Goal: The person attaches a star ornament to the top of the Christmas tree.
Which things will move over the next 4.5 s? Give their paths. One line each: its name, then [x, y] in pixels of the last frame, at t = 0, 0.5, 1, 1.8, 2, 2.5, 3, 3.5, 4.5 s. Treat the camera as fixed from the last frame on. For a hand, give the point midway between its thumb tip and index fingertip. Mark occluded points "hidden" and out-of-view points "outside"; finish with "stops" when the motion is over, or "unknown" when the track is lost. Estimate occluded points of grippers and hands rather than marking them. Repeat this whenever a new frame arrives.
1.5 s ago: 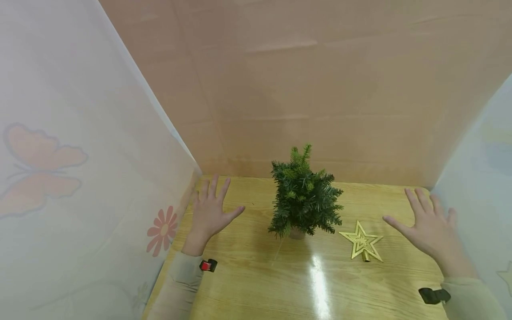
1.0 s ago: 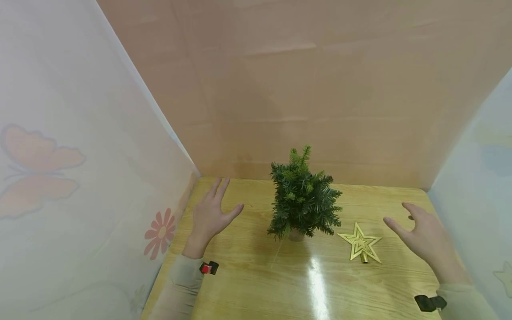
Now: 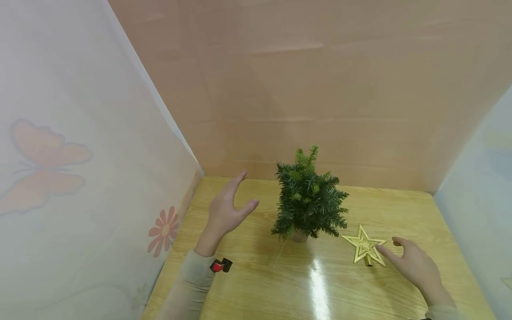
gold star tree topper: [365, 246] [365, 246] [365, 246] [365, 245] [367, 246] [367, 245] [373, 239] [382, 228] [389, 206]
left hand: [256, 187] [267, 184] [279, 179] [292, 177] stops
right hand: [394, 246] [391, 256] [385, 258] [380, 259] [381, 259] [384, 260] [391, 253] [400, 244] [405, 225]

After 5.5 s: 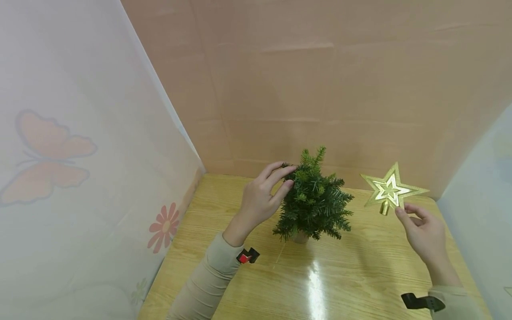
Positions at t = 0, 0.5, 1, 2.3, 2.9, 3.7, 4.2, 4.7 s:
gold star tree topper: [390, 191] [391, 184] [389, 178] [385, 168] [388, 162] [385, 154] [380, 150] [377, 145]
right hand: [405, 211] [405, 206] [404, 201] [401, 189] [404, 185] [400, 178] [396, 173] [391, 169]

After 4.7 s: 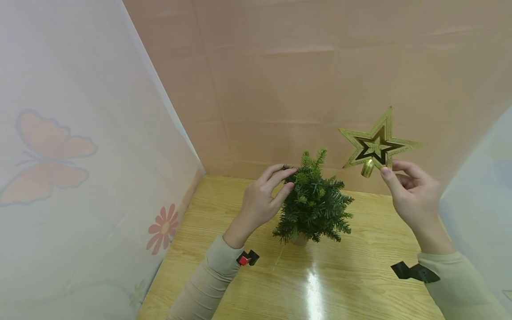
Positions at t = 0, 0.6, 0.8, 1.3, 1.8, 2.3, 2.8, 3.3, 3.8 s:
gold star tree topper: [376, 147] [371, 141] [371, 142] [369, 137] stops
left hand: [299, 178] [300, 178] [301, 179] [301, 179] [305, 181] [310, 185] [315, 187] [321, 189] [326, 190]
right hand: [391, 170] [387, 166] [386, 165] [385, 160] [384, 160] stops

